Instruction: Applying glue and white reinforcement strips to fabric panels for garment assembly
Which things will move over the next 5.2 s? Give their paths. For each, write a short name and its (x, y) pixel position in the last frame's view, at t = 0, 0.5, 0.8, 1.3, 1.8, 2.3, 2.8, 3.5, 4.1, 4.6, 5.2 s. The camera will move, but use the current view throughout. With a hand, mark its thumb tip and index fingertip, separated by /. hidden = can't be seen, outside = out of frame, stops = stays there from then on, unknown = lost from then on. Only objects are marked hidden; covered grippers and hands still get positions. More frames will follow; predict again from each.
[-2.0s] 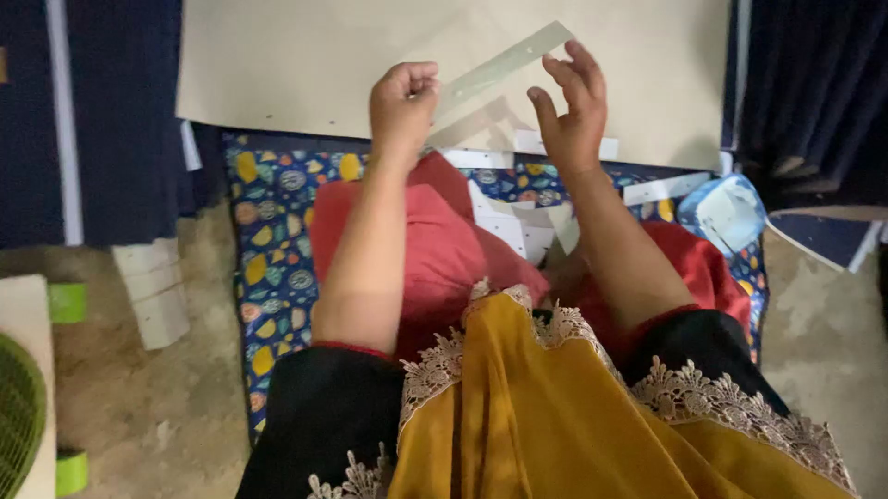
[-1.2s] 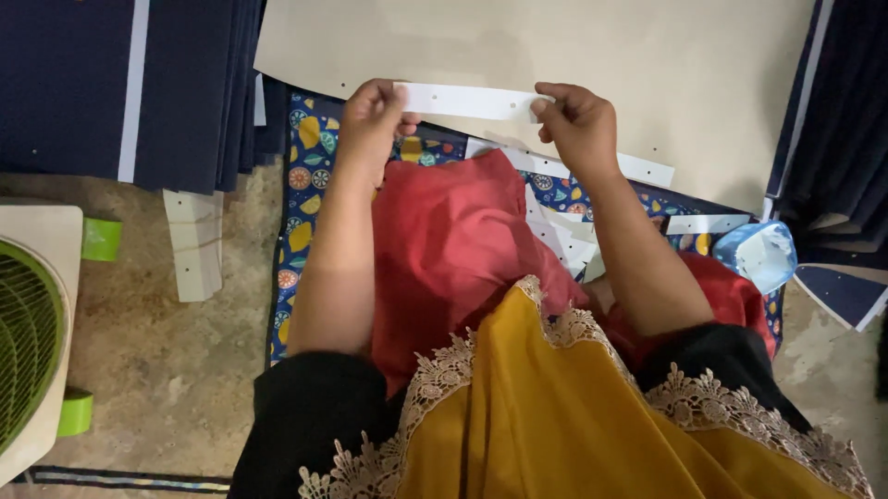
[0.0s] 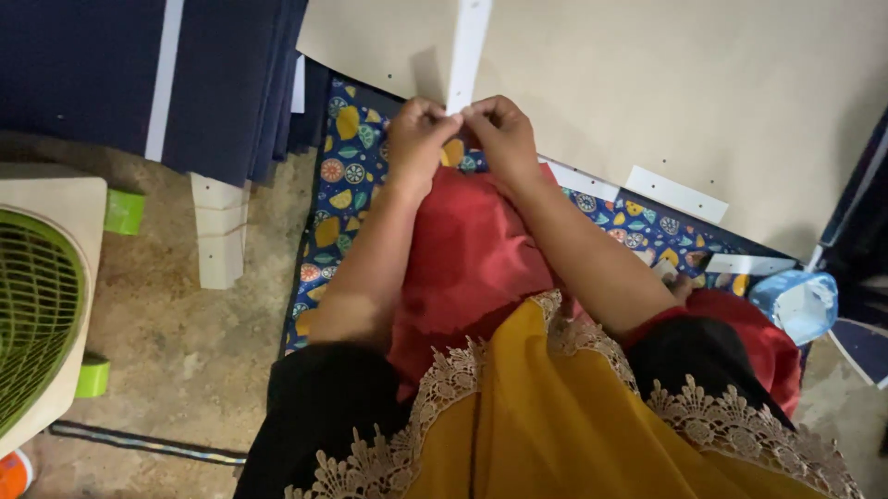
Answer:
white reinforcement strip with two holes: (468, 44) (421, 85) (421, 91) (432, 75) stops
left hand: (459, 114)/(443, 114) (390, 97)/(373, 77) (392, 102)/(388, 88) (399, 104)/(391, 76) (400, 112)/(392, 72) (403, 108)/(392, 67) (405, 110)/(395, 68) (406, 109)/(407, 71) stops
right hand: (466, 111)/(468, 111) (484, 107)/(474, 105) (483, 102)/(475, 97) (493, 94)/(482, 95) (484, 94)/(479, 92) (483, 89)/(478, 88) (485, 90)/(481, 85) (475, 91)/(484, 82) (475, 92)/(486, 81) (469, 101)/(462, 93) (419, 85)/(407, 59)

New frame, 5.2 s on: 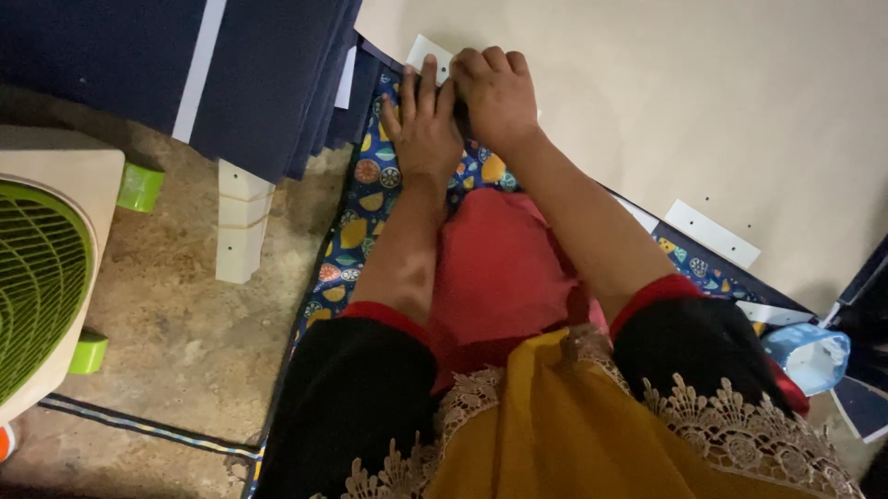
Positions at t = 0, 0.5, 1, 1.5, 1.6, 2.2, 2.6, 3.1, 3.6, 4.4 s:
white reinforcement strip with two holes: (452, 72) (452, 72) (452, 72) (452, 72) (452, 72) (452, 72) outside outside outside hidden
large navy POLO panel with beige backing: (645, 80) (645, 80) (645, 80) (645, 80) (645, 80) (706, 23) (729, 5) outside (745, 61) (721, 108)
left hand: (451, 113)/(452, 76) (450, 115)/(452, 75) (445, 115)/(450, 75) (455, 118)/(458, 82) (464, 111)/(461, 69) (678, 225)/(678, 169) (691, 180)/(695, 118) (702, 287)/(759, 261) (660, 305)/(697, 323) (627, 171)/(618, 152)
right hand: (464, 91)/(455, 62) (516, 162)/(511, 111) (523, 140)/(507, 116) (708, 311)/(710, 296) (724, 312)/(726, 299) (801, 269)/(831, 270) (793, 272)/(833, 273) (734, 258)/(756, 240) (723, 351)/(734, 341) (713, 308)/(783, 288)

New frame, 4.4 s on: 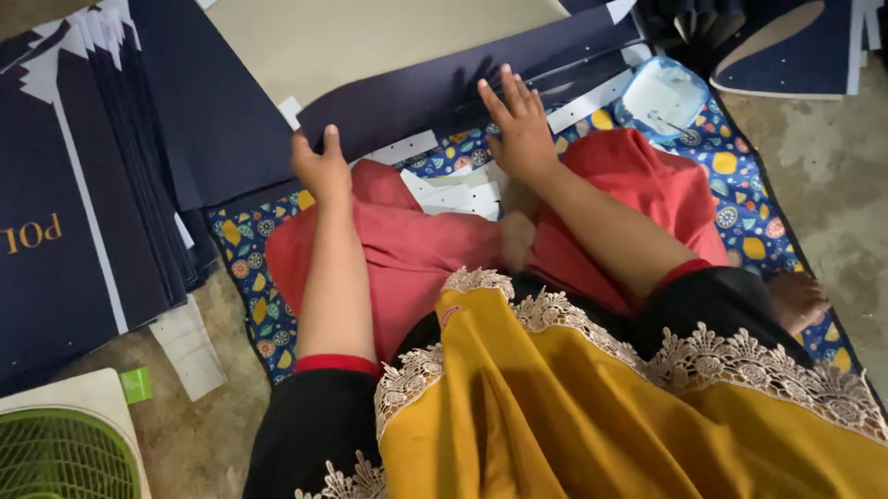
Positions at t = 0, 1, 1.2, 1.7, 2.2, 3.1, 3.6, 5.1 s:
large navy POLO panel with beige backing: (409, 49) (367, 63) (364, 62) (362, 71) (387, 75) (405, 79) (414, 74) (408, 70)
left hand: (327, 127)/(319, 124) (326, 116)/(284, 109) (428, 144)/(420, 94) (400, 141)/(391, 100) (396, 138)/(403, 105) (400, 131)/(386, 87) (417, 121)/(411, 88) (416, 118)/(401, 87)
right hand: (494, 137)/(480, 83) (458, 115)/(447, 69) (458, 110)/(447, 64) (461, 104)/(454, 63) (466, 91)/(463, 41) (459, 104)/(448, 67) (457, 104)/(450, 72) (449, 81)/(450, 53)

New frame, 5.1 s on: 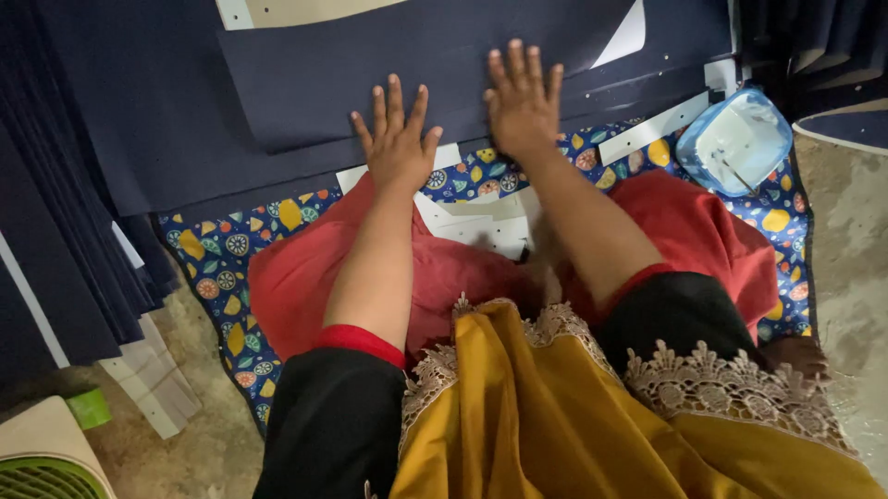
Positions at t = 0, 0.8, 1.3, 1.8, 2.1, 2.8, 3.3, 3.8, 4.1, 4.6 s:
white reinforcement strip with two holes: hidden hidden hidden hidden hidden outside (260, 10) (309, 101) (339, 130) (329, 130)
large navy POLO panel with beige backing: (423, 35) (416, 44) (413, 43) (415, 30) (445, 3) outside outside outside (370, 1) (363, 2)
left hand: (439, 130)/(423, 86) (421, 127)/(418, 89) (307, 109)/(270, 92) (320, 103)/(265, 101) (409, 147)/(370, 140) (408, 104)/(399, 92) (407, 74)/(396, 48) (376, 54)/(368, 18) (383, 52)/(374, 11) (394, 59)/(384, 20)
right hand: (488, 90)/(494, 48) (419, 158)/(434, 101) (449, 145)/(451, 98) (541, 85)/(572, 45) (485, 83)/(507, 58) outside (525, 70)/(533, 40) (300, 157)/(293, 103) (322, 183)/(312, 144) (313, 149)/(298, 129)

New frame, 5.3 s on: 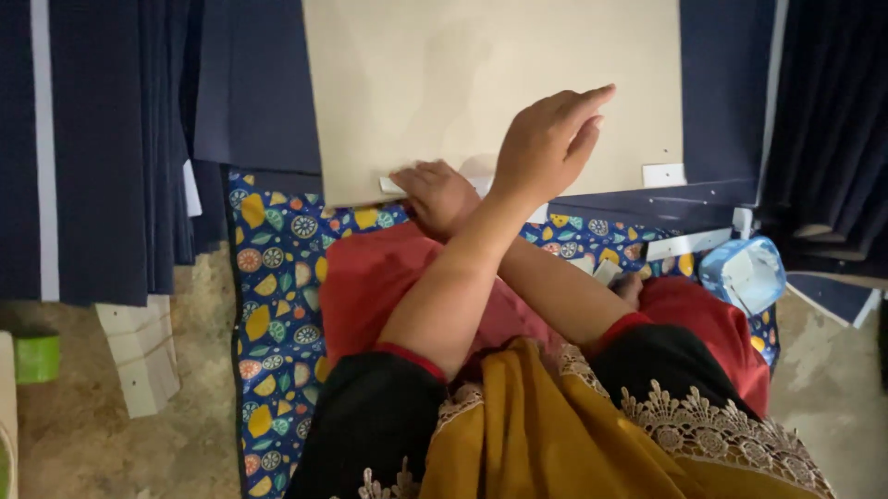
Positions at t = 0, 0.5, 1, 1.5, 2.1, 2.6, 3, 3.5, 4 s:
large navy POLO panel with beige backing: (493, 76) (607, 91) (651, 123) (601, 97) (551, 64) (571, 85) (568, 108) (562, 98) (568, 106)
left hand: (597, 121)/(619, 90) (632, 151)/(664, 130) (585, 172)/(597, 146) (576, 156)/(598, 129) (555, 161)/(574, 115) (548, 158)/(569, 117) (557, 172)/(566, 140) (553, 162)/(571, 116) (552, 171)/(570, 128)
right hand: (401, 194)/(389, 177) (639, 154)/(643, 148) (664, 202)/(683, 225) (647, 190)/(686, 173) (662, 153)/(697, 135) (676, 221)/(699, 182) (703, 190)/(725, 164) (705, 182)/(713, 164) (710, 179)/(715, 169)

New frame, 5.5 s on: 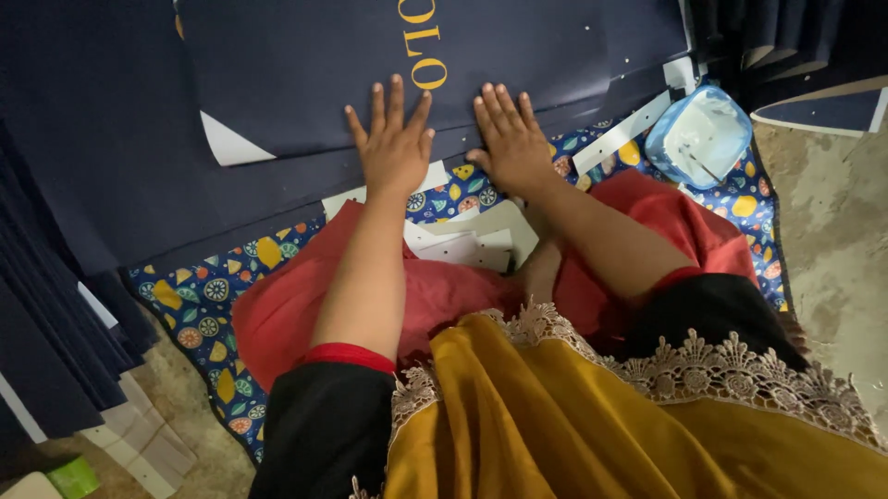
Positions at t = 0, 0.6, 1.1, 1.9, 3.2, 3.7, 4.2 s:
large navy POLO panel with beige backing: (395, 55) (386, 57) (388, 58) (374, 68) (380, 79) (376, 67) (378, 61)
left hand: (430, 130)/(429, 93) (426, 124)/(418, 84) (427, 126)/(418, 87) (384, 118)/(360, 83) (271, 125)/(215, 138) (270, 120)/(211, 135) (278, 117)/(223, 120)
right hand: (465, 151)/(477, 98) (457, 147)/(467, 91) (537, 98)/(572, 59) (419, 165)/(429, 107) (336, 209)/(324, 156) (527, 102)/(558, 62) (575, 113)/(570, 75)

